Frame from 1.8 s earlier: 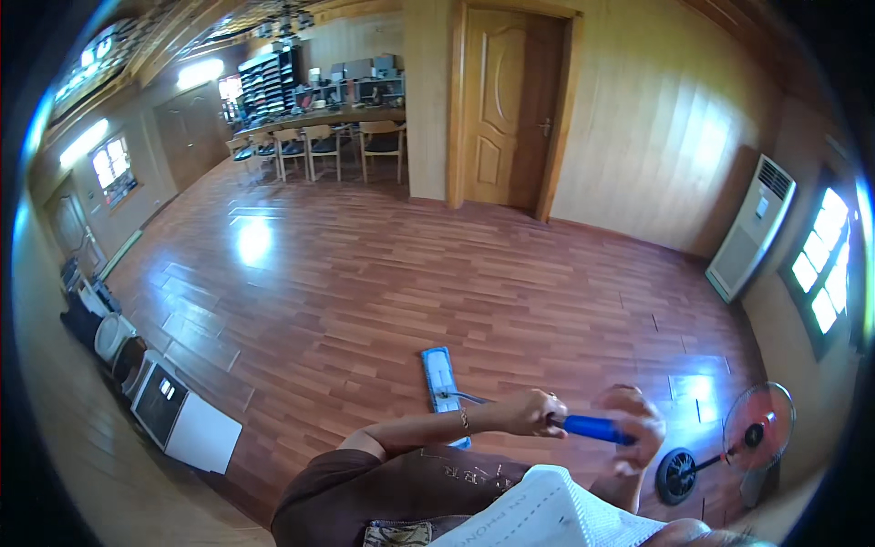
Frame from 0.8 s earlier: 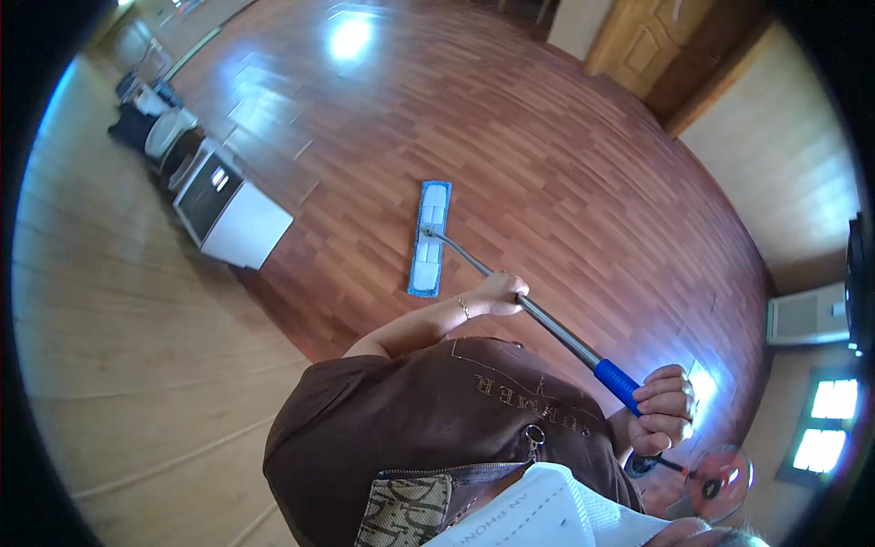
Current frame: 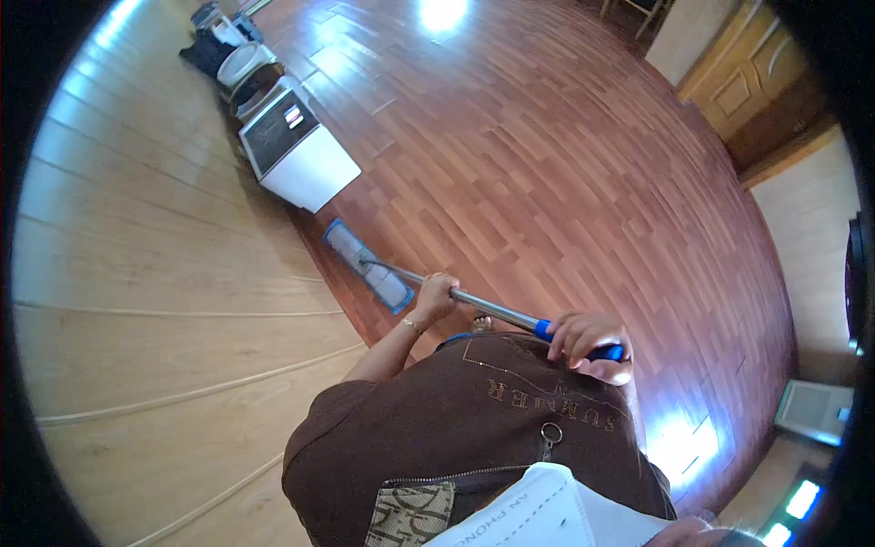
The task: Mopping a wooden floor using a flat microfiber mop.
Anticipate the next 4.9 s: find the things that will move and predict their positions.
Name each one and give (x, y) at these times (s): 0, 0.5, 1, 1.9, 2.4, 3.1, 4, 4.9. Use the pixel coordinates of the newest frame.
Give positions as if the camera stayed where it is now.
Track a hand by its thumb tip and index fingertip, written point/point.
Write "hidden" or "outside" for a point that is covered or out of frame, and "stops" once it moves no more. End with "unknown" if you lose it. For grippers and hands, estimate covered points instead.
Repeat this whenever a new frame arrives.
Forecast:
blue flat microfiber mop with metal handle: (368, 264) (432, 235) (610, 221) (674, 253) (635, 169) (529, 131) (520, 181) (695, 258)
left hand: (463, 292)/(452, 294) (492, 286)/(489, 283) (598, 302)/(596, 297) (638, 358)/(637, 357) (632, 253)/(630, 252) (557, 207)/(547, 201) (551, 244)/(534, 244) (636, 346)/(637, 346)
right hand: (593, 376)/(578, 365) (639, 385)/(633, 377) (688, 451)/(697, 430) (665, 472)/(674, 468) (682, 327)/(689, 326) (628, 277)/(641, 275) (686, 295)/(694, 302) (675, 458)/(689, 454)

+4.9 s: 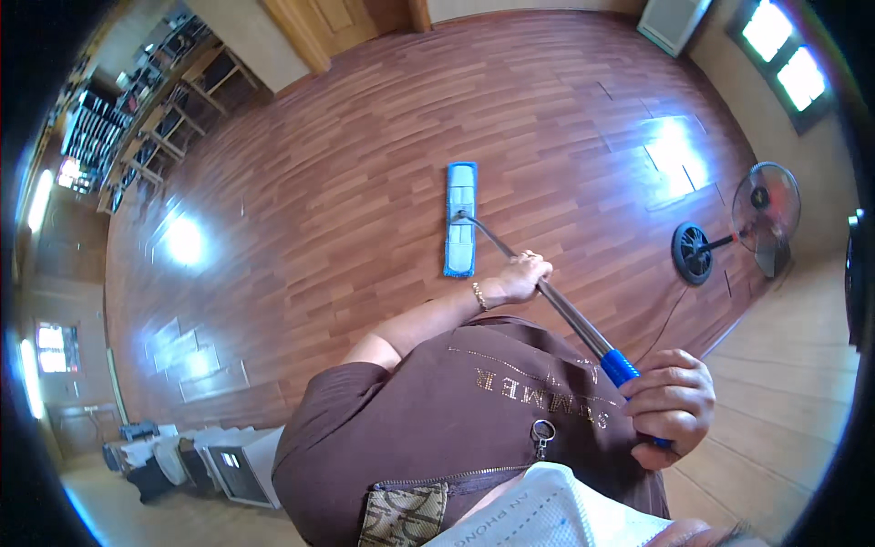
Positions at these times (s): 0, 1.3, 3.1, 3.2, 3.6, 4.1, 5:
blue flat microfiber mop with metal handle: (461, 217) (535, 191) (449, 178) (459, 180) (500, 177) (491, 177) (610, 131)
left hand: (540, 282)/(541, 281) (570, 263)/(559, 253) (488, 234)/(480, 231) (491, 237)/(483, 233) (406, 217)/(432, 181) (345, 306)/(337, 279) (527, 212)/(528, 203)
right hand: (627, 449)/(642, 422) (591, 367)/(609, 359) (403, 342)/(419, 301) (400, 343)/(412, 301) (423, 234)/(426, 214) (423, 237)/(434, 237) (554, 197)/(552, 190)

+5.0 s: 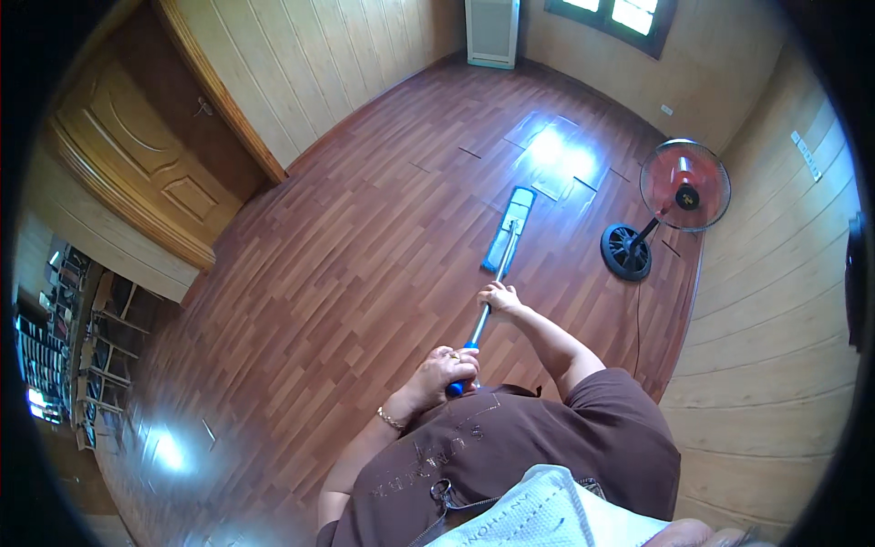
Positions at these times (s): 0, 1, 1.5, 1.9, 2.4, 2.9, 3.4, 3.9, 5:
blue flat microfiber mop with metal handle: (511, 228) (384, 342) (344, 476) (335, 421) (425, 287) (546, 258) (554, 275) (422, 264) (320, 322)
left hand: (474, 391)/(471, 382) outside outside outside (398, 507)/(374, 480) (430, 411)/(427, 383) (425, 407)/(416, 388) (433, 460)/(399, 438) (412, 330)/(404, 330)
right hand: (487, 313)/(482, 308) (385, 429)/(377, 423) (391, 530)/(386, 524) (373, 491)/(369, 487) (405, 366)/(402, 362) (476, 320)/(478, 318) (487, 334)/(483, 331) (406, 351)/(401, 340) (387, 399)/(399, 382)

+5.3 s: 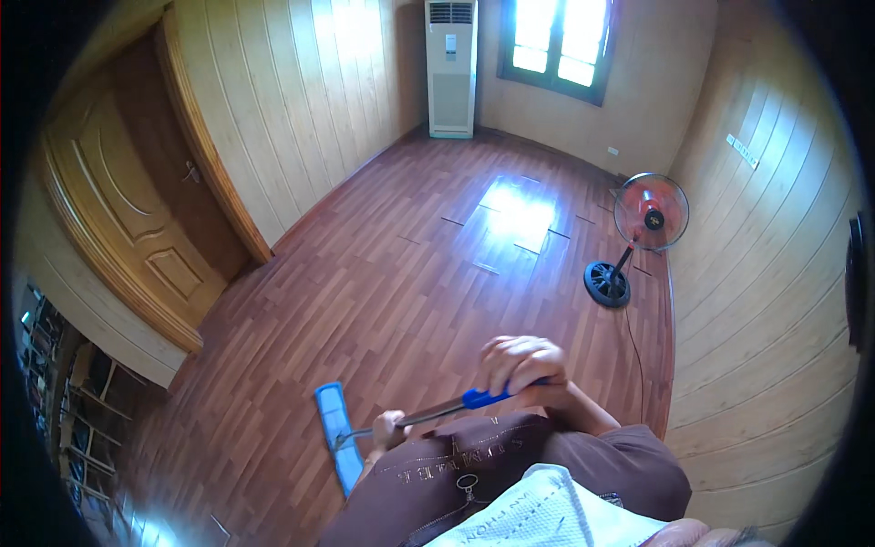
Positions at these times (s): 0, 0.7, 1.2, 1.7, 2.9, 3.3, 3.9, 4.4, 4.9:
blue flat microfiber mop with metal handle: (340, 439) (271, 533) (309, 503) (381, 374) (343, 348) (367, 314) (471, 266) (445, 246) (373, 242)
left hand: (408, 423)/(400, 427) (336, 483)/(331, 492) (373, 449)/(367, 458) (455, 384)/(446, 381) (393, 359)/(392, 362) (445, 352)/(441, 350) (529, 368)/(524, 363) (506, 328)/(504, 327) (442, 294)/(434, 297)
right hand: (518, 402)/(513, 393) (383, 472)/(370, 471) (423, 388)/(411, 379) (559, 359)/(551, 338) (489, 332)/(492, 330) (538, 303)/(537, 296) (564, 361)/(562, 357) (505, 307)/(512, 298) (464, 262)/(462, 247)

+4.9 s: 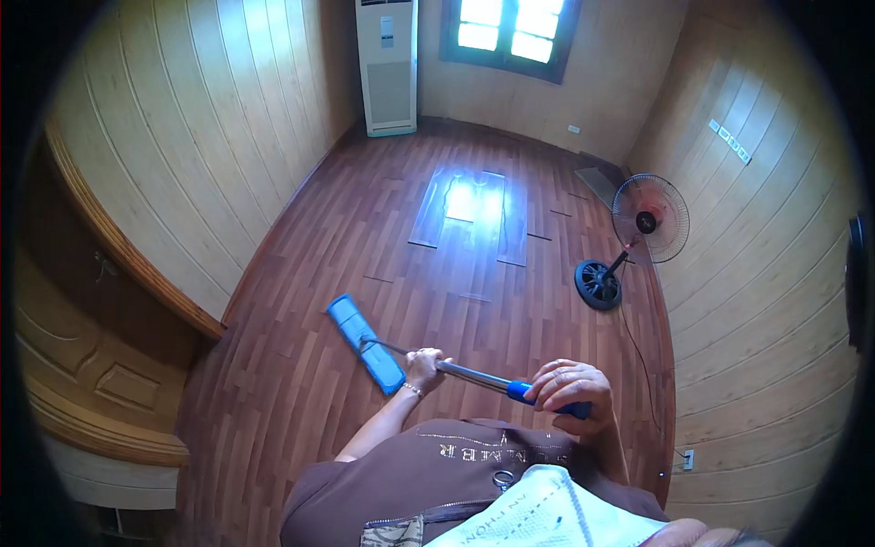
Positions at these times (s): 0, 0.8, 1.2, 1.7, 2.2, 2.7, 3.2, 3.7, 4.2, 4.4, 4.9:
blue flat microfiber mop with metal handle: (366, 343) (307, 402) (357, 326) (434, 260) (398, 242) (337, 228) (288, 274) (275, 358) (322, 323) (358, 288) (438, 278)
left hand: (453, 362)/(443, 365) (372, 393)/(366, 394) (440, 342)/(436, 339) (524, 335)/(522, 331) (493, 322)/(493, 321) (416, 283)/(409, 281) (350, 306)/(343, 309) (336, 357)/(329, 364) (389, 344)/(379, 347) (420, 326)/(408, 330) (492, 339)/(488, 334)
right hand: (550, 422)/(549, 409) (463, 339)/(461, 344) (568, 288)/(557, 286) (613, 350)/(605, 339) (568, 320)/(562, 314) (449, 274)/(443, 248) (399, 281)/(391, 272) (394, 290)/(383, 289) (478, 294)/(466, 286) (514, 310)/(505, 294) (582, 359)/(578, 329)

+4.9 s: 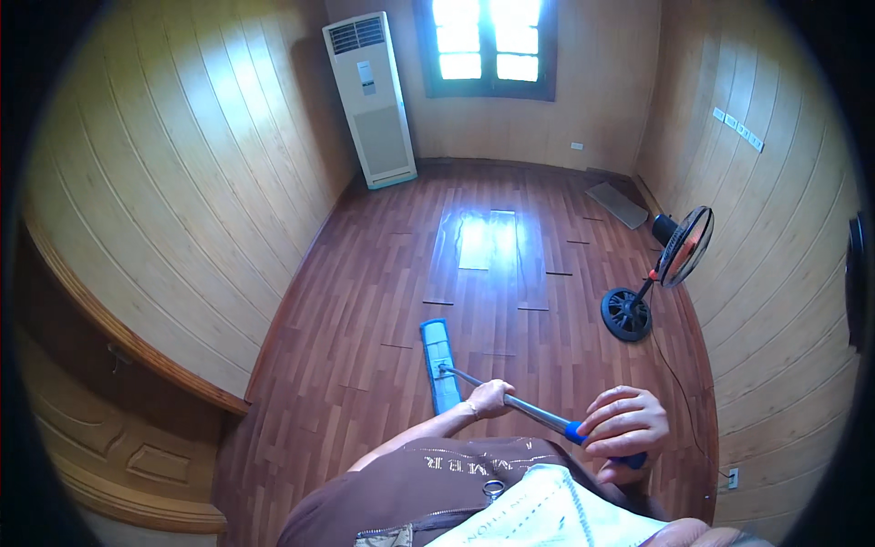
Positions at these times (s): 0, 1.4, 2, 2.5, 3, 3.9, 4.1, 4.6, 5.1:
blue flat microfiber mop with metal handle: (442, 369) outside (424, 511) (532, 496) (481, 541) outside outside outside outside
left hand: (510, 406)/(506, 401) (395, 509)/(391, 510) (485, 483)/(479, 480) (582, 476)/(575, 471) (539, 498)/(536, 491) outside outside outside outside/(510, 545)
right hand: (590, 485)/(587, 452) (487, 542)/(478, 537) (628, 540)/(620, 538) outside/(720, 532) outside outside outside outside outside

